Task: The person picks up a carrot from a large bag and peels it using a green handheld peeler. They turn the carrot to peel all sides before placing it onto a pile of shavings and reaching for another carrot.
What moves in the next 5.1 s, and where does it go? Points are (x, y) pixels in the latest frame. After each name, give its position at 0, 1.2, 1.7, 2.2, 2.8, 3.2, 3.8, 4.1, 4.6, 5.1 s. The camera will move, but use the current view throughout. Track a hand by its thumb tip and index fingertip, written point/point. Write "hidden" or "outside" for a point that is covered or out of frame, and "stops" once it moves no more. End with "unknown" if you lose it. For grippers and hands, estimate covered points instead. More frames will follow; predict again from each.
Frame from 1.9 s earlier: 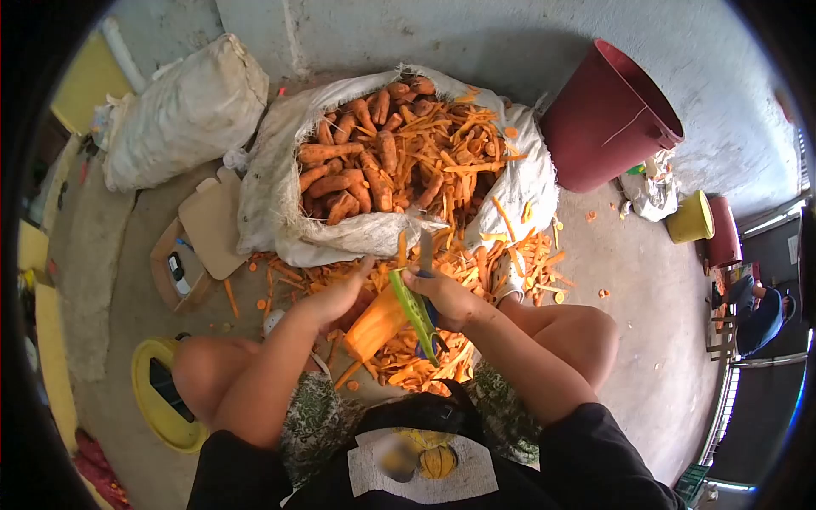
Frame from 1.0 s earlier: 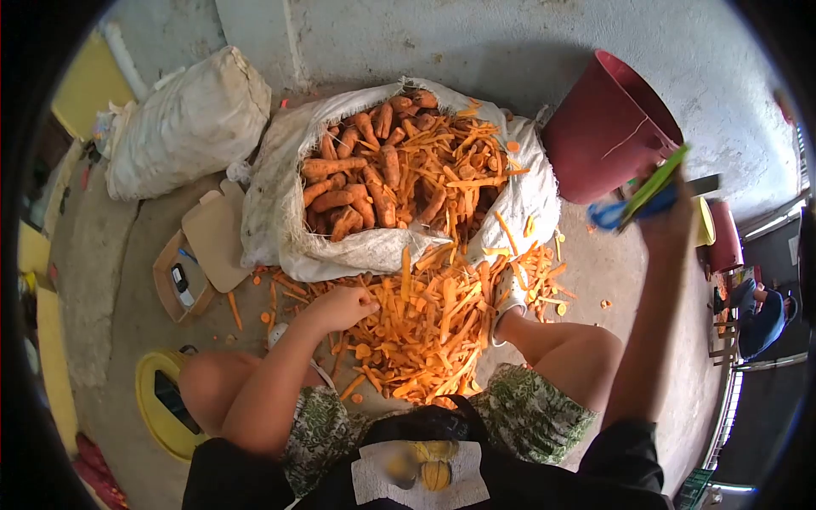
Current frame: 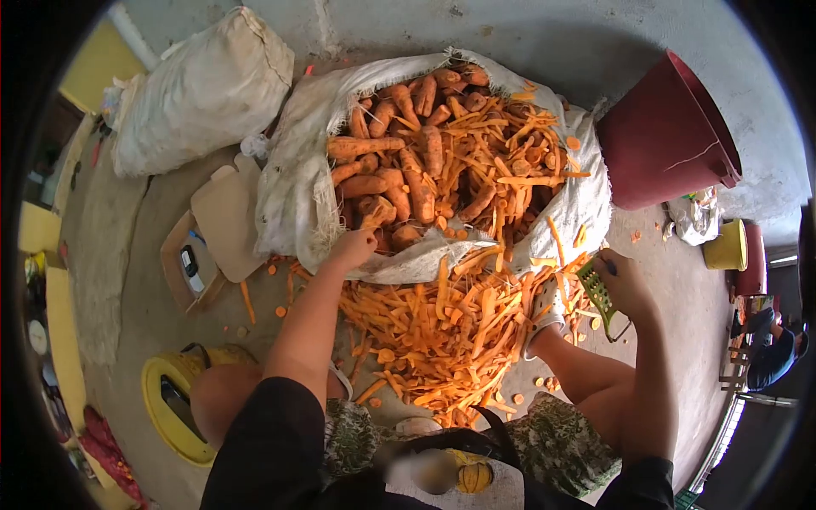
green handheld peeler: (599, 296) (596, 290) (593, 292) (591, 294) (579, 277) (578, 248) (506, 285) (517, 289) (497, 296) (500, 293)
blue-handled knife: (608, 265) (605, 260) (602, 262) (599, 267) (600, 236) (613, 218) (551, 251) (569, 256) (546, 265) (557, 266)
large thick carrot: hidden hidden (330, 225) (337, 225) (473, 174) (478, 369) (455, 328) (472, 333) (467, 343) (464, 350)
left hand: (379, 250)/(374, 248) (317, 217)/(308, 217) (332, 220)/(316, 220) (347, 220)/(330, 224) (473, 200)/(453, 145) (431, 333)/(458, 324) (433, 295)/(473, 297) (460, 301)/(502, 304) (455, 306)/(493, 318) (458, 311)/(487, 320)
right hand: (596, 262)/(599, 266) (592, 261)/(593, 266) (589, 261)/(590, 268) (588, 267)/(589, 270) (585, 237)/(580, 242) (596, 196)/(577, 208) (524, 237)/(512, 252) (548, 244)/(532, 255) (526, 251)/(529, 260) (535, 250)/(527, 252)

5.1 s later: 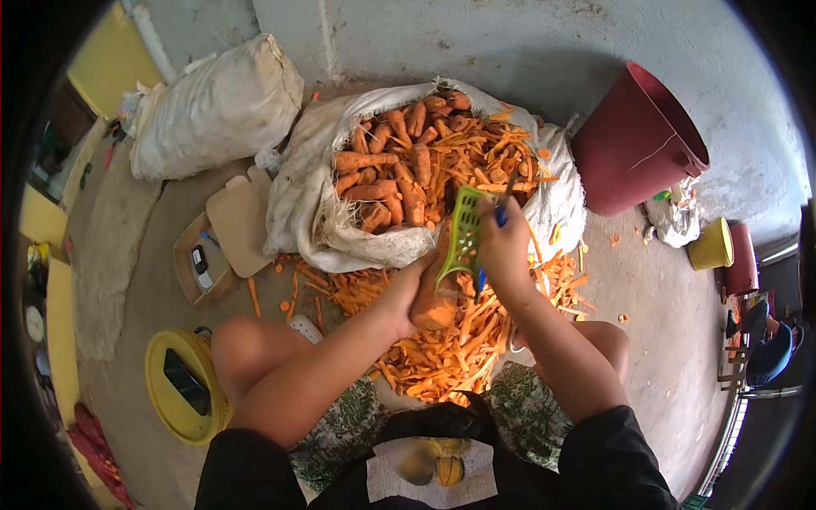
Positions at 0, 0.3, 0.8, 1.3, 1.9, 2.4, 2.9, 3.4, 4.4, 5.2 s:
green handheld peeler: (462, 235) (452, 252) (523, 199) (445, 263) (490, 218) (446, 262) (478, 225) (465, 237) (507, 215) (453, 266)
blue-handled knife: (501, 213) (485, 226) (553, 197) (475, 239) (523, 209) (478, 242) (516, 213) (497, 222) (535, 205) (490, 244)
large thick carrot: (439, 286) (443, 295) (443, 296) (439, 301) (436, 291) (439, 304) (435, 294) (443, 308) (457, 321) (445, 309)
left hand: (432, 253)/(456, 262) (437, 260)/(458, 265) (443, 265)/(463, 288) (431, 264)/(455, 272) (435, 266)/(451, 284) (429, 271)/(449, 279) (431, 262)/(450, 277) (434, 274)/(455, 286) (458, 293)/(473, 316) (437, 267)/(460, 275)
right hand: (482, 199)/(479, 206) (471, 214)/(475, 220) (543, 182)/(537, 190) (453, 230)/(457, 241) (507, 193)/(501, 207) (461, 230)/(468, 243) (498, 197)/(493, 211) (482, 213)/(488, 227) (525, 196)/(528, 207) (469, 233)/(471, 246)

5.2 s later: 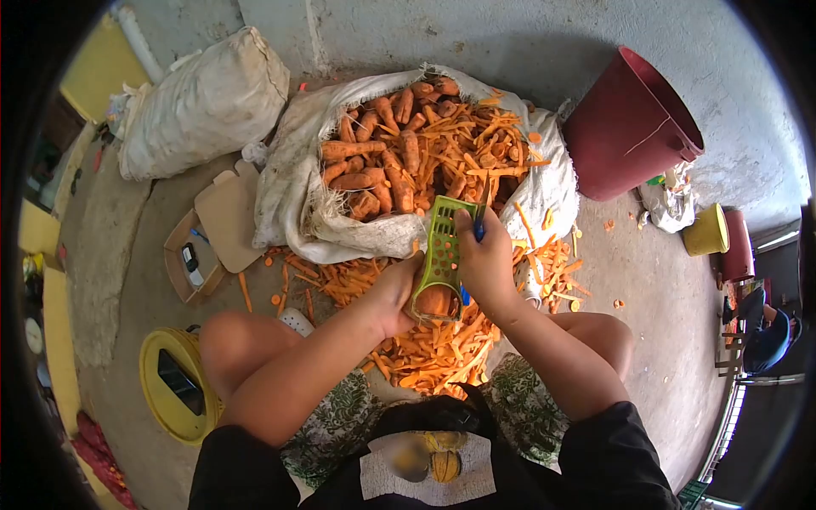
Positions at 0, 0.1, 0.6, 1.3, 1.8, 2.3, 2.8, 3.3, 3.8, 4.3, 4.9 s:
green handheld peeler: (441, 250) (440, 253) (437, 257) (436, 251) (514, 192) (436, 255) (522, 187) (470, 226) (451, 250) (456, 248) (499, 223)
blue-handled knife: (479, 226) (477, 228) (472, 233) (475, 227) (543, 181) (476, 229) (559, 185) (505, 215) (492, 228) (492, 230) (525, 198)
large thick carrot: (435, 296) (434, 297) (432, 301) (429, 300) (458, 314) (430, 300) (449, 293) (437, 303) (435, 302) (435, 305) (419, 263)
left hand: (425, 252)/(450, 260) (425, 253)/(450, 262) (422, 255)/(449, 264) (418, 253)/(444, 265) (441, 288)/(459, 304) (423, 255)/(449, 266) (442, 270)/(460, 287) (430, 257)/(455, 271) (430, 258)/(454, 269) (432, 263)/(453, 279) (438, 287)/(426, 256)
right hand: (457, 215)/(459, 229) (457, 216)/(459, 230) (454, 220)/(458, 231) (453, 214)/(454, 228) (536, 177)/(540, 184) (458, 215)/(459, 233) (550, 169)/(545, 187) (494, 200)/(497, 208) (476, 210)/(479, 228) (480, 213)/(484, 228) (507, 187)/(514, 196)

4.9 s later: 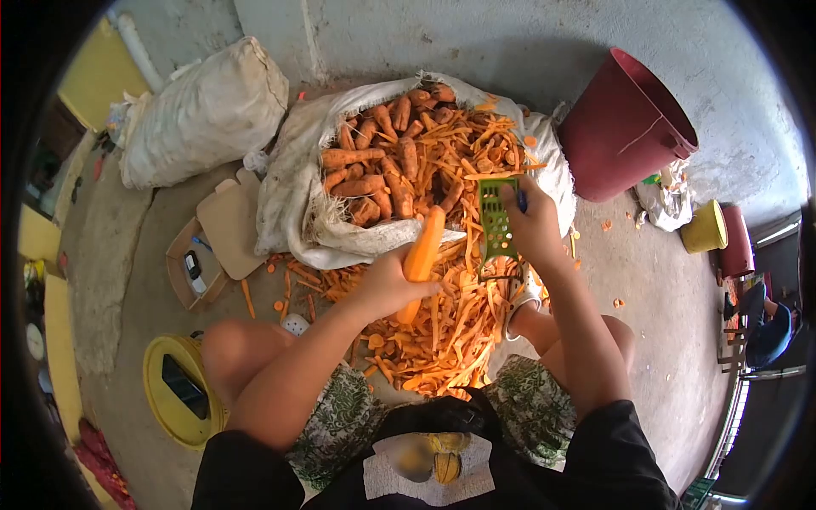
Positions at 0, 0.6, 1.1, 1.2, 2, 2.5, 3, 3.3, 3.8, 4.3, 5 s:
green handheld peeler: (496, 223) (483, 222) (429, 249) (427, 253) (494, 201) (462, 273) (458, 275) (455, 265) (444, 291) (438, 299) (438, 221)
blue-handled knife: (520, 198) (510, 194) (463, 224) (459, 228) (518, 183) (456, 231) (453, 231) (442, 235) (427, 239) (431, 234) (463, 216)
large thick carrot: (420, 264) (421, 278) (414, 293) (418, 296) (419, 279) (408, 260) (413, 253) (448, 305) (395, 259) (398, 241) (415, 275)
left hand: (438, 286)/(426, 257) (425, 254)/(430, 260) (415, 248)/(439, 256) (418, 253)/(440, 260) (434, 290)/(427, 270) (422, 280)/(407, 263) (420, 273)/(408, 253) (450, 331)/(448, 305) (392, 225)/(412, 244) (396, 241)/(397, 218) (429, 305)/(434, 282)
right hand: (502, 188)/(510, 197) (494, 185)/(501, 206) (441, 215)/(448, 221) (441, 216)/(449, 221) (506, 175)/(513, 185) (444, 235)/(459, 235) (443, 236)/(454, 234) (450, 246)/(461, 246) (424, 255)/(429, 257) (415, 247)/(409, 252) (442, 210)/(439, 210)

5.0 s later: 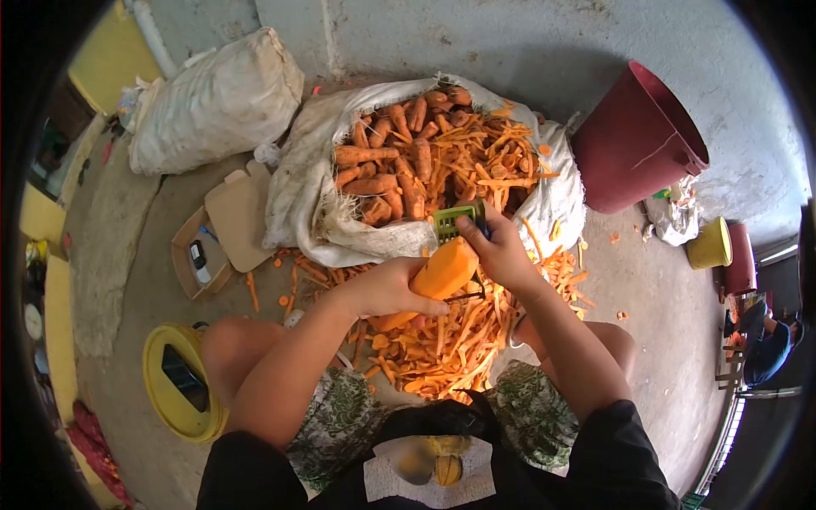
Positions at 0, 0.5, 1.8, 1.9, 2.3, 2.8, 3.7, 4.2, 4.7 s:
green handheld peeler: (456, 227) (464, 278) (464, 282) (463, 278) (464, 275) (462, 285) (483, 245) (474, 250) (455, 283)
blue-handled knife: (482, 223) (461, 238) (465, 236) (464, 235) (472, 233) (457, 242) (485, 209) (483, 215) (445, 242)
large thick carrot: (431, 280) (419, 239) (433, 244) (432, 244) (434, 246) (423, 256) (449, 286) (431, 257) (415, 254)
left hand: (444, 311)/(449, 288) (421, 258)/(408, 236) (433, 263)/(424, 241) (438, 270)/(430, 244) (446, 278)/(444, 246) (441, 274)/(436, 268) (454, 328)/(452, 317) (433, 282)/(425, 253) (429, 275)/(413, 256)
right hand: (462, 216)/(458, 216) (457, 248)/(469, 241) (461, 245)/(469, 242) (462, 238)/(469, 240) (464, 236)/(473, 246) (463, 253)/(476, 244) (487, 220)/(494, 223) (476, 219)/(484, 223) (454, 248)/(467, 242)

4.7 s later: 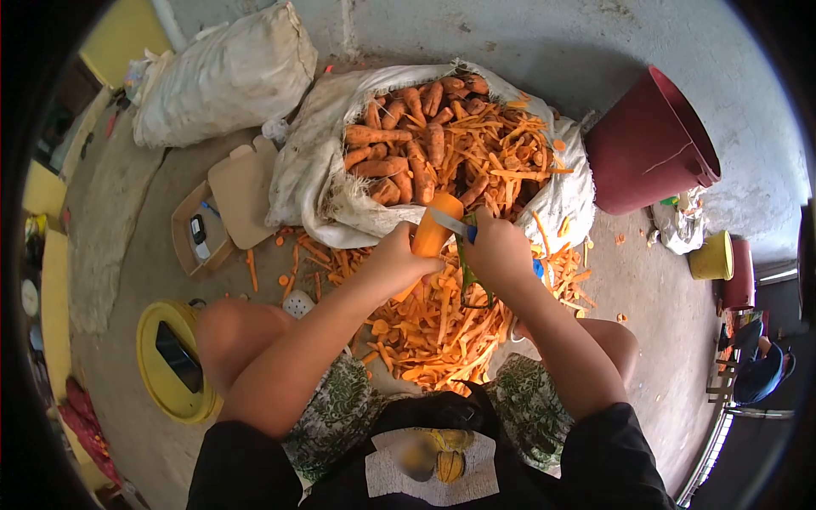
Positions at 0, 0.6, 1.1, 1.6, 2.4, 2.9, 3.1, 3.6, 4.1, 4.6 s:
green handheld peeler: (469, 273) (471, 287) (465, 287) (500, 244) (470, 293) (480, 265) (488, 256) (466, 314) (497, 250) (450, 284)
blue-handled knife: (462, 229) (456, 234) (456, 244) (501, 211) (458, 246) (479, 224) (487, 212) (448, 260) (507, 216) (463, 242)
large thick carrot: (430, 240) (436, 240) (431, 241) (465, 263) (441, 247) (439, 246) (435, 247) (436, 233) (451, 227) (428, 235)
left hand: (444, 262)/(428, 242) (447, 272)/(437, 253) (445, 270)/(435, 252) (469, 302)/(464, 279) (448, 276)/(445, 262) (450, 279)/(441, 258) (447, 279)/(438, 261) (446, 268)/(441, 251) (463, 267)/(453, 229) (379, 190)/(431, 197)
right hand: (470, 236)/(484, 231) (476, 239)/(483, 232) (466, 252)/(475, 246) (509, 227)/(516, 227) (473, 255)/(484, 250) (484, 236)/(496, 237) (492, 224)/(504, 225) (467, 269)/(475, 261) (502, 225)/(509, 226) (448, 259)/(442, 272)

